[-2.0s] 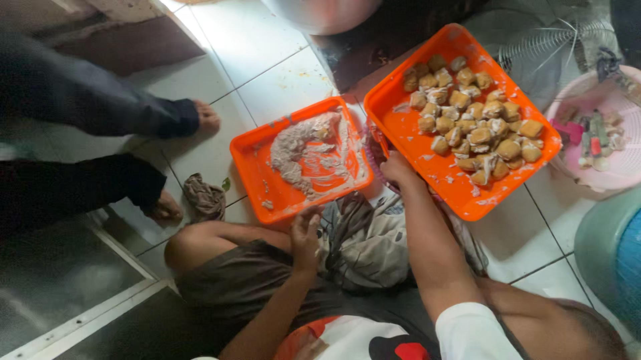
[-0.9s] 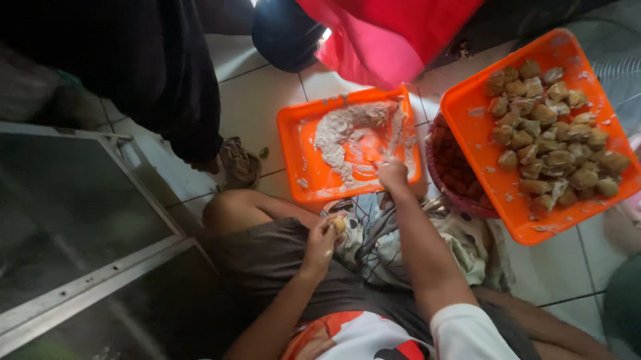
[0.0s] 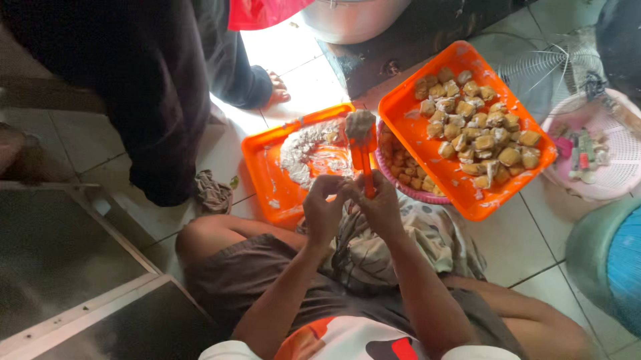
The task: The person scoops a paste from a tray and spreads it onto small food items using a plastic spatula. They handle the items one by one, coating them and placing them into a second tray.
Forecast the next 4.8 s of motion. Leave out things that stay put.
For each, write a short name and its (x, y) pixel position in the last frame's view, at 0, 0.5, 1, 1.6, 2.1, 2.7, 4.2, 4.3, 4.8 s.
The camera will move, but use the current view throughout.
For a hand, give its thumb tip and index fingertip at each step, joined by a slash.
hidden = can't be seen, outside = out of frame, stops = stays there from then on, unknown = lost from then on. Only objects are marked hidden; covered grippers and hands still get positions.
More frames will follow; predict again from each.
orange plastic spatula: (363, 150) (365, 155) (374, 188) (399, 195) (400, 191) (513, 209) (475, 212) (450, 200) (411, 180)
fried tofu cube: (347, 187) (337, 196) (345, 185) (344, 178) (358, 167) hidden hidden hidden hidden
fried tofu cube: hidden hidden hidden hidden hidden hidden hidden (406, 187) (374, 208)
left hand: (348, 186)/(341, 181) (344, 186)/(350, 187) (341, 189)/(328, 153) (346, 185)/(340, 168) (362, 181)/(358, 171) (407, 171)/(409, 169) (411, 177)/(411, 169) (397, 191)/(396, 185) (379, 217)/(374, 207)
right hand: (348, 188)/(357, 186) (360, 193)/(363, 190) (388, 207)/(387, 196) (412, 217)/(418, 206) (413, 211)/(395, 213) (510, 236)/(482, 231) (463, 241)/(448, 242) (434, 226)/(429, 227) (377, 221)/(385, 210)

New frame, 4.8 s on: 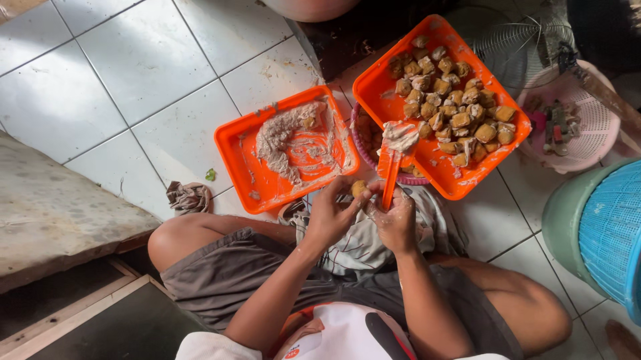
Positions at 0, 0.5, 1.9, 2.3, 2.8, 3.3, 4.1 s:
orange plastic spatula: (394, 158) (402, 153) (372, 182) (389, 190) (369, 206) (434, 176) (491, 192)
fried tofu cube: (360, 189) (358, 198) (354, 178) (368, 183) (338, 179) (367, 137) (360, 95)
left hand: (366, 197)/(359, 188) (359, 199)/(363, 195) (346, 180)/(355, 166) (359, 206)/(360, 176) (335, 188)/(332, 170) (369, 144)/(362, 128) (382, 164)/(374, 149)
right hand: (363, 201)/(370, 190) (377, 197)/(378, 190) (389, 210)/(387, 199) (402, 208)/(403, 187) (393, 224)/(392, 201) (431, 200)/(421, 187) (482, 215)/(465, 201)

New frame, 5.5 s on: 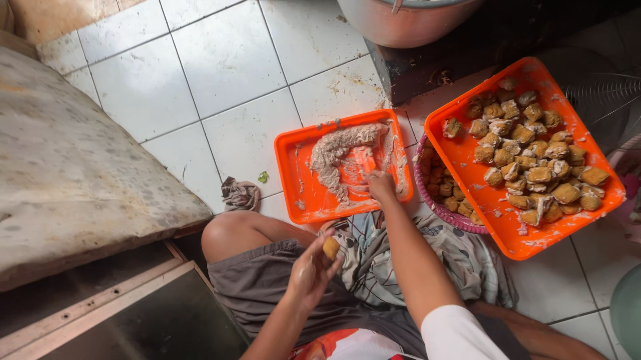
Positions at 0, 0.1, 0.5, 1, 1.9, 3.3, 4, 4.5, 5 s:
orange plastic spatula: (367, 162) (360, 158) (353, 142) (422, 204) (433, 231) (505, 270) (573, 283) (547, 275) (494, 239)
fried tofu cube: (330, 247) (335, 254) (341, 249) (395, 227) (408, 207) (430, 197) (487, 130) stops
left hand: (322, 239)/(332, 233) (325, 246)/(337, 239) (329, 243)/(346, 238) (384, 225)/(391, 215) (411, 235)/(409, 220) (445, 214)/(440, 201) (435, 174)/(438, 159) (450, 204)/(453, 192) (438, 255)/(440, 243)
right hand: (368, 175)/(365, 174) (361, 167)/(357, 167) (359, 159)/(356, 162) (398, 245)/(407, 235) (447, 265)/(435, 250) (500, 296)/(477, 282) (567, 307)/(530, 293) (527, 296)/(500, 289) (449, 271)/(450, 267)

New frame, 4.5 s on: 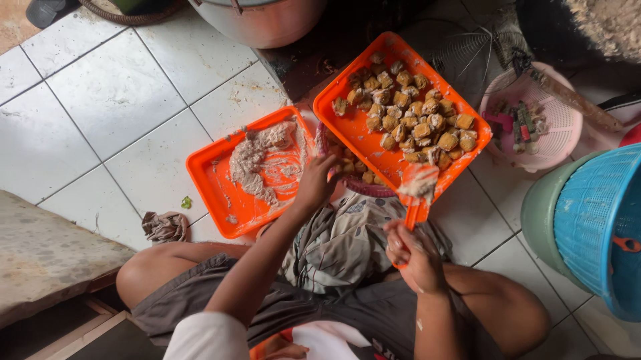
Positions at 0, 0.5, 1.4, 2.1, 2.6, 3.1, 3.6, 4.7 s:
orange plastic spatula: (417, 203) (370, 187) (416, 212) (357, 184) (311, 199) (283, 176) (266, 186) (313, 204)
fried tofu cube: hidden (335, 193) hidden (323, 222) (300, 247) (254, 272) (234, 243) (268, 207)
left hand: (342, 174)/(342, 162) (334, 217)/(335, 207) (306, 182)/(305, 179) (323, 235)/(317, 218) (297, 248)/(301, 242) (264, 271)/(254, 276) (235, 239)/(240, 238) (276, 220)/(277, 193)
right hand: (407, 225)/(389, 228) (344, 227)/(346, 224) (393, 239)/(389, 236) (332, 226)/(331, 221) (314, 232)/(315, 232) (289, 186)/(288, 186) (272, 181)/(269, 183) (331, 219)/(328, 202)

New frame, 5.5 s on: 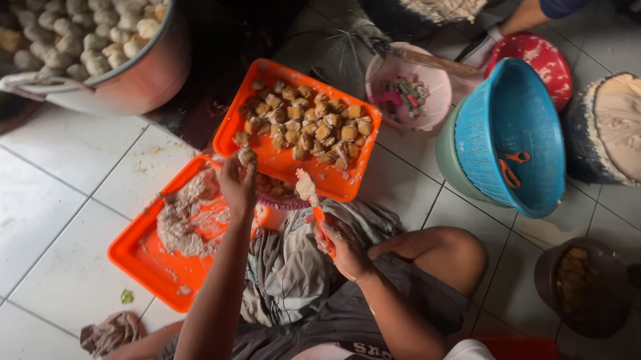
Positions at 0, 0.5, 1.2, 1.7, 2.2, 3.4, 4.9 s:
orange plastic spatula: (314, 206) (363, 188) (294, 196) (252, 214) (264, 218) (282, 234) (359, 188)
fried tofu cube: hidden hidden (261, 223) (260, 247) (251, 236) (221, 228) (244, 142)
left hand: (255, 164)/(241, 154) (278, 209)/(274, 196) (259, 225)/(255, 222) (235, 256)/(242, 267) (220, 249)/(231, 252) (219, 243)/(214, 234) (297, 209)/(296, 207)
right hand: (327, 224)/(310, 226) (371, 207)/(350, 211) (292, 231)/(292, 233) (253, 251)/(250, 248) (274, 238)/(262, 253) (293, 245)/(293, 235) (366, 208)/(345, 213)

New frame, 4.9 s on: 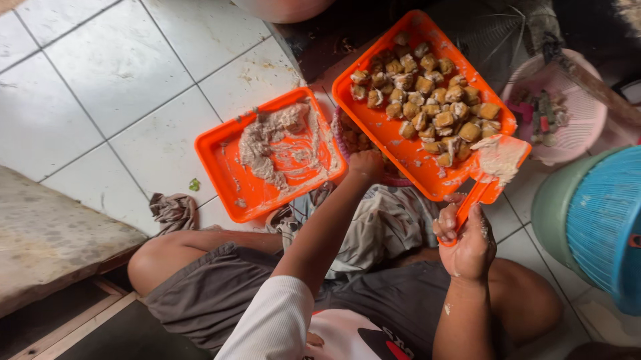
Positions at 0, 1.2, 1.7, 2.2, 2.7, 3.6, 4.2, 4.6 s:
orange plastic spatula: (485, 182) (278, 165) (277, 143) (326, 151) (341, 151) (358, 178) (331, 191) (337, 183)
fried tofu cube: hidden (232, 234) (258, 188) (314, 186) (317, 192) (330, 176) (300, 177) (300, 159)
left hand: (378, 168)/(376, 166) (224, 234)/(226, 238) (255, 187)/(259, 178) (307, 187)/(307, 186) (321, 188)/(324, 193) (328, 202)/(323, 168) (293, 174)/(297, 159) (308, 173)/(300, 152)
right hand: (481, 206)/(451, 200) (285, 177)/(283, 179) (285, 154)/(281, 163) (316, 191)/(320, 182) (331, 186)/(330, 186) (369, 195)/(372, 177) (351, 209)/(350, 189) (347, 205)/(327, 202)

